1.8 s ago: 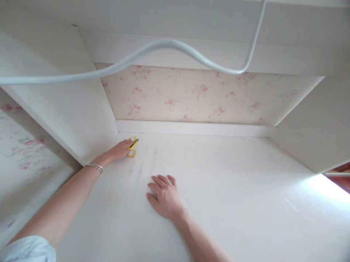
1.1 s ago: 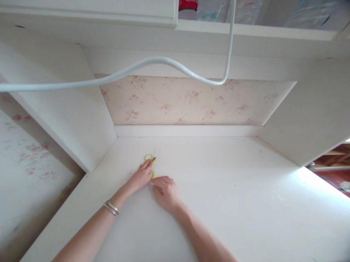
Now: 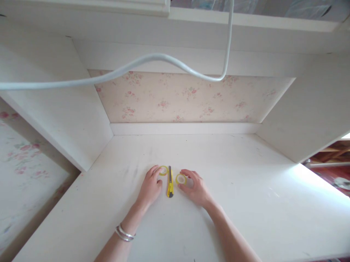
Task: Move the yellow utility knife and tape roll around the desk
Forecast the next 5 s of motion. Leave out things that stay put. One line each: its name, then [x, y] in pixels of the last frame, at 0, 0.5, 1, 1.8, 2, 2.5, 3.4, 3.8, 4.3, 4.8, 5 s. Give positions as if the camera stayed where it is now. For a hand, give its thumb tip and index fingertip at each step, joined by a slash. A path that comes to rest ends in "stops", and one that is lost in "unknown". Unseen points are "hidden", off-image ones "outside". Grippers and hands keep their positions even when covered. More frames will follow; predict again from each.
yellow tape roll: [163, 171] [161, 174] [161, 174] [162, 176] [162, 175] [176, 172] stops
left hand: [158, 179]/[163, 168] [163, 179]/[164, 175] [161, 180]/[163, 175] [161, 182]/[163, 178] [161, 179]/[163, 177] [175, 177]/[178, 174] [162, 182]/[166, 180] stops

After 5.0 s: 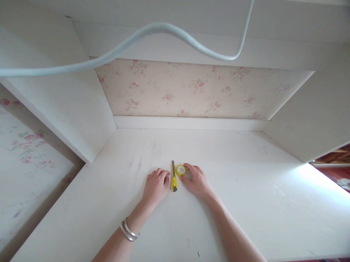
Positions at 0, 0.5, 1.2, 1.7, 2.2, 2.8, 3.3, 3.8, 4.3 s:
yellow utility knife: [174, 177] [174, 177] [174, 177] [174, 177] [174, 176] [213, 178] [225, 183] stops
yellow tape roll: [181, 170] [181, 169] [185, 169] [234, 174] [236, 178] stops
yellow tape roll: [180, 173] [180, 173] [185, 173] [233, 178] [234, 181] stops
left hand: [166, 177]/[170, 175] [167, 177]/[170, 176] [167, 177]/[170, 175] [167, 177]/[171, 176] [173, 175]/[169, 181] [219, 186]/[210, 186] [237, 192]/[220, 190] [181, 177]/[171, 189] [173, 172]/[169, 185]
right hand: [183, 177]/[183, 165] [186, 171]/[185, 163] [185, 176]/[188, 161] [233, 179]/[237, 170] [234, 183]/[240, 171] [257, 179]/[254, 174] [263, 179]/[256, 175] [200, 179]/[199, 191] [174, 169]/[173, 178]

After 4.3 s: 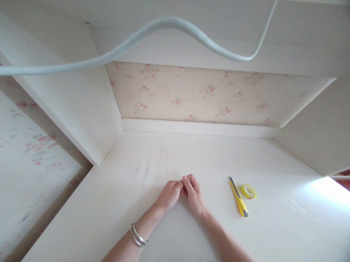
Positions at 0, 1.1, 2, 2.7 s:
right hand: [185, 177]/[184, 187] [184, 179]/[178, 182] stops

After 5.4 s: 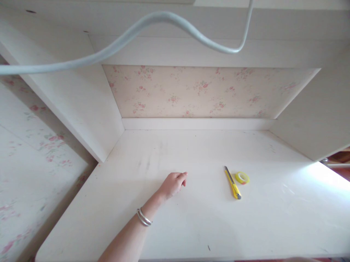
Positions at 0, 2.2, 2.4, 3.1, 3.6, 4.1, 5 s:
yellow utility knife: [232, 183] [232, 183] [232, 183] [232, 183] [232, 183] [225, 177] [143, 150]
yellow tape roll: [243, 177] [243, 177] [243, 177] [243, 177] [243, 177] [243, 176] [171, 165]
yellow tape roll: [242, 180] [242, 180] [242, 180] [242, 180] [242, 180] [242, 179] [172, 169]
left hand: [187, 173]/[184, 186] [187, 173]/[185, 187] [187, 173]/[185, 187] [187, 173]/[185, 187] [234, 201]/[230, 192] [222, 186]/[225, 183] [143, 156]/[140, 151]

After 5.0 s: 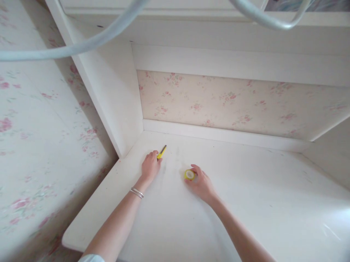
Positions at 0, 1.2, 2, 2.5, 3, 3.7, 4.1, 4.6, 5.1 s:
yellow utility knife: [161, 154] [163, 151] [163, 151] [163, 149] [158, 140] [158, 143] stops
yellow tape roll: [190, 174] [163, 155] [163, 145] [163, 144] [156, 137] [160, 137] stops
yellow tape roll: [189, 178] [161, 160] [161, 160] [161, 157] [157, 148] [161, 147] stops
left hand: [160, 159]/[158, 154] [163, 158]/[162, 152] [160, 147]/[160, 143] [162, 154]/[164, 146] [159, 146]/[160, 138] [204, 182]/[208, 183] [203, 189]/[208, 189] stops
right hand: [189, 179]/[191, 166] [188, 187]/[188, 177] [191, 183]/[189, 175] [190, 183]/[188, 176] [190, 182]/[188, 177] [189, 191]/[183, 185] [183, 196]/[178, 183] [184, 196]/[179, 184] [185, 196]/[180, 185]

